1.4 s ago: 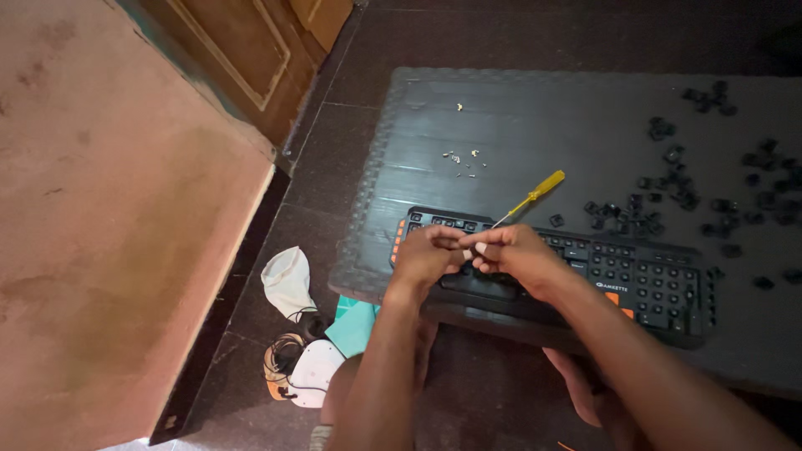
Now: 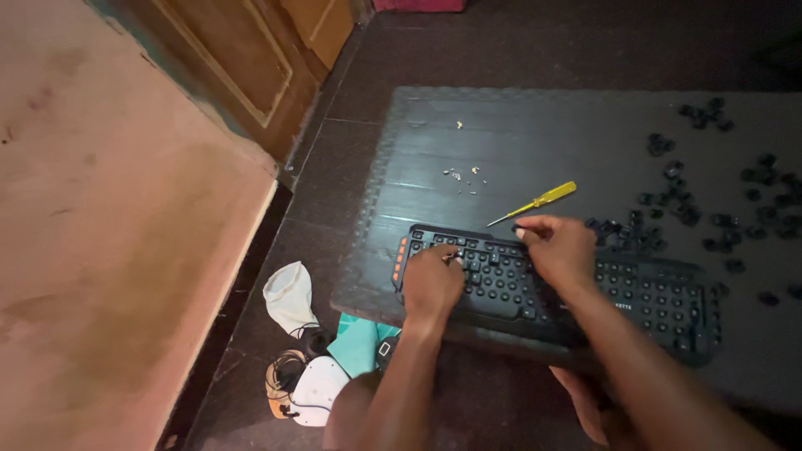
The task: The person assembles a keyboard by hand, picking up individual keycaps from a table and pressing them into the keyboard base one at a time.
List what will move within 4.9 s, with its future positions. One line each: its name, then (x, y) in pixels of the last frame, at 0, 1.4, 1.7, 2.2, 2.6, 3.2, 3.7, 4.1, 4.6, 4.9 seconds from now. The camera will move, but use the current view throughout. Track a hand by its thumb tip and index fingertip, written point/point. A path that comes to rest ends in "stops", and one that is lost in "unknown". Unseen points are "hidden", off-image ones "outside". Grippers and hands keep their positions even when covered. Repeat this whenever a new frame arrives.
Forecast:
black keycap: (515, 229) (510, 225) (526, 224) (535, 229) (545, 232) (554, 253) (556, 255) (555, 258) (551, 262) (542, 259)
left hand: (454, 257)/(455, 247) (498, 265)/(494, 248) (512, 270)/(509, 250) (515, 266)/(517, 251) (531, 272)/(538, 256) (547, 278)/(550, 251) (551, 282)/(554, 253) (551, 272)/(558, 253) (551, 272)/(553, 257) (547, 266)/(546, 251)
right hand: (519, 231)/(522, 220) (516, 228)/(517, 218) (533, 228)/(532, 218) (544, 233)/(542, 224) (553, 233)/(548, 223) (564, 250)/(556, 241) (565, 257)/(557, 248) (564, 259)/(558, 255) (559, 260)/(557, 254) (555, 259)/(560, 255)

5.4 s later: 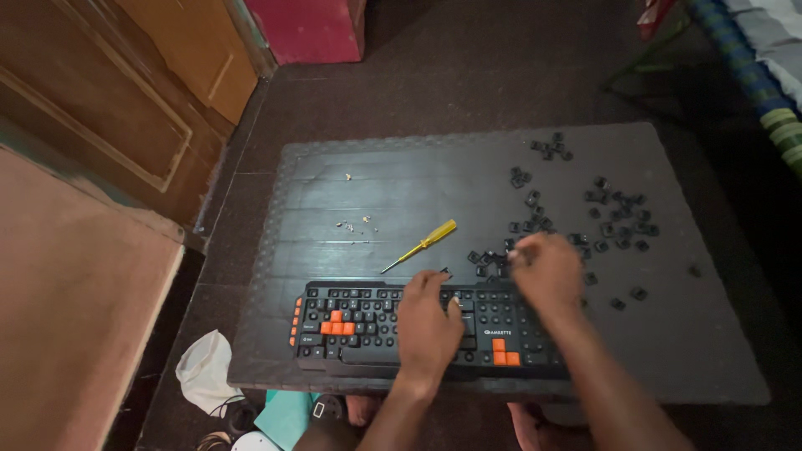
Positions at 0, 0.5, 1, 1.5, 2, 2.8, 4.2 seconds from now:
black keycap: hidden hidden hidden (504, 259) (465, 258) (427, 273) (406, 282)
left hand: (454, 300)/(444, 275) (474, 309)/(454, 270) (477, 305)/(453, 266) (463, 295)/(444, 268) (450, 270)/(449, 257) (422, 283)/(417, 278) (391, 301)/(391, 295)
right hand: (516, 256)/(520, 248) (495, 256)/(530, 216) (481, 260)/(497, 235) (503, 263)/(506, 255) (470, 260)/(465, 248) (431, 268)/(424, 262) (407, 286)/(407, 274)

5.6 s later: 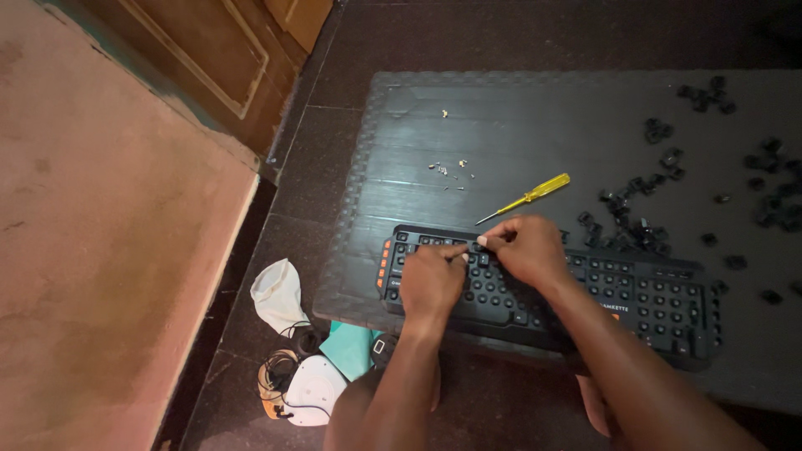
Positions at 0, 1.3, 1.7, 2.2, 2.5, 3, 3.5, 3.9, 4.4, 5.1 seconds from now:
left hand: (463, 255)/(463, 243) (482, 258)/(472, 243) (477, 266)/(479, 252) (477, 266)/(478, 261) (482, 262)/(477, 249) (478, 261)/(479, 254) (477, 257)/(471, 243) (425, 216)/(421, 204) (308, 244)/(300, 217) (358, 230)/(352, 212)

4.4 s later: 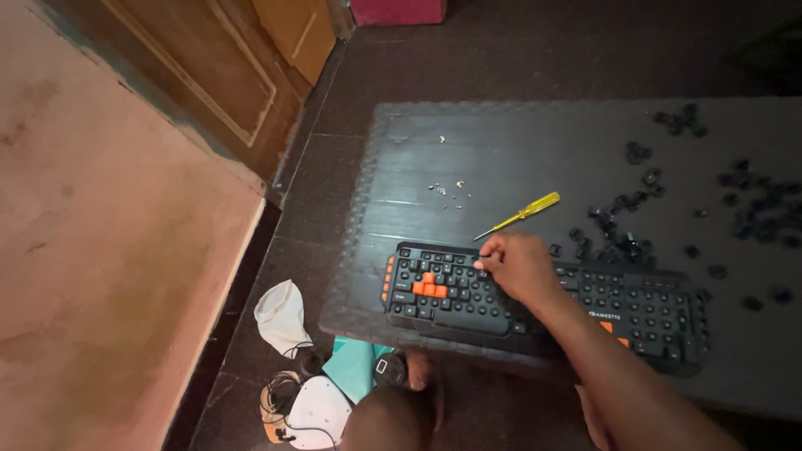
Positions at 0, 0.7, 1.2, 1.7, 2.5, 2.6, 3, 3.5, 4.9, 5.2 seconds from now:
left hand: (324, 248)/(318, 225) (367, 235)/(362, 219) (371, 231)/(364, 225) (411, 208)/(404, 212) (463, 258)/(460, 257) (466, 261)/(464, 259) (467, 265)/(461, 262) (468, 266)/(468, 257) (471, 272)/(469, 258) (472, 271)/(468, 259)

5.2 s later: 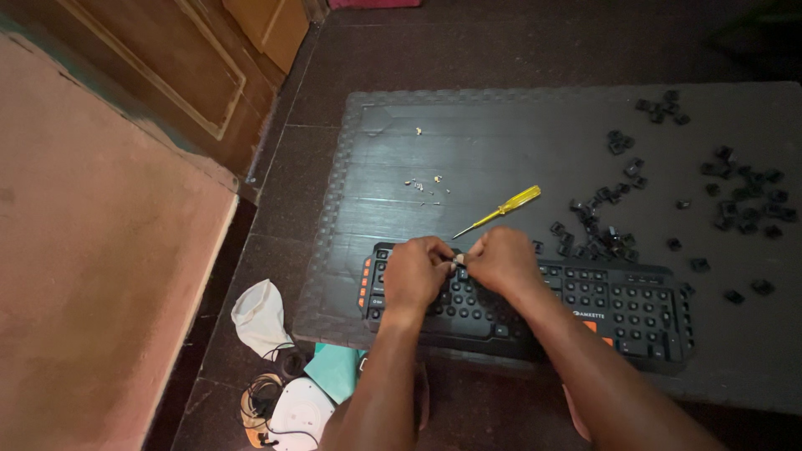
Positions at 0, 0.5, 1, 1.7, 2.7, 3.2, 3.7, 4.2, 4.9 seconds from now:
black keycap: (673, 244) (673, 244) (673, 244) (673, 244) (673, 244) (673, 244) (673, 244) (673, 244) (646, 223)
left hand: (453, 266)/(448, 254) (453, 264)/(447, 255) (452, 260)/(447, 252) (448, 257)/(446, 253) (452, 262)/(437, 267) (452, 260)/(437, 264) (475, 240)/(459, 244) (519, 239)/(510, 241) (597, 260)/(597, 236)
right hand: (466, 260)/(472, 261) (461, 260)/(472, 262) (459, 258)/(467, 258) (465, 261)/(464, 250) (463, 262)/(461, 256) (464, 259)/(459, 249) (559, 215)/(557, 207) (705, 239)/(701, 228) (627, 229)/(619, 225)

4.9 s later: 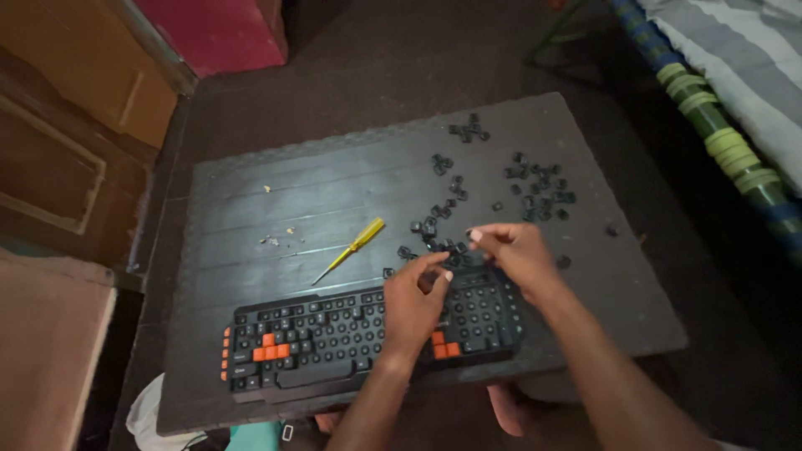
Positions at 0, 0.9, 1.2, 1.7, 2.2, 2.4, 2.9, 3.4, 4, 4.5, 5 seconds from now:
black keycap: (471, 233) (353, 268) (335, 269) (333, 271) (342, 287) (370, 272) (404, 273) (400, 287) (398, 290) (405, 290) (406, 289)
left hand: (450, 273)/(446, 251) (364, 269)/(381, 266) (351, 276)/(366, 269) (295, 284)/(302, 269) (330, 290)/(323, 294) (336, 289)/(330, 293) (376, 290)/(370, 288) (404, 288)/(400, 284) stops
right hand: (480, 237)/(477, 234) (374, 274)/(367, 259) (359, 268)/(348, 260) (356, 273)/(352, 261) (366, 291)/(362, 280) (389, 274)/(387, 264) (424, 275)/(420, 267) (420, 289)/(412, 279) (417, 295)/(415, 286) (421, 290)/(413, 283) (424, 285)/(425, 282)

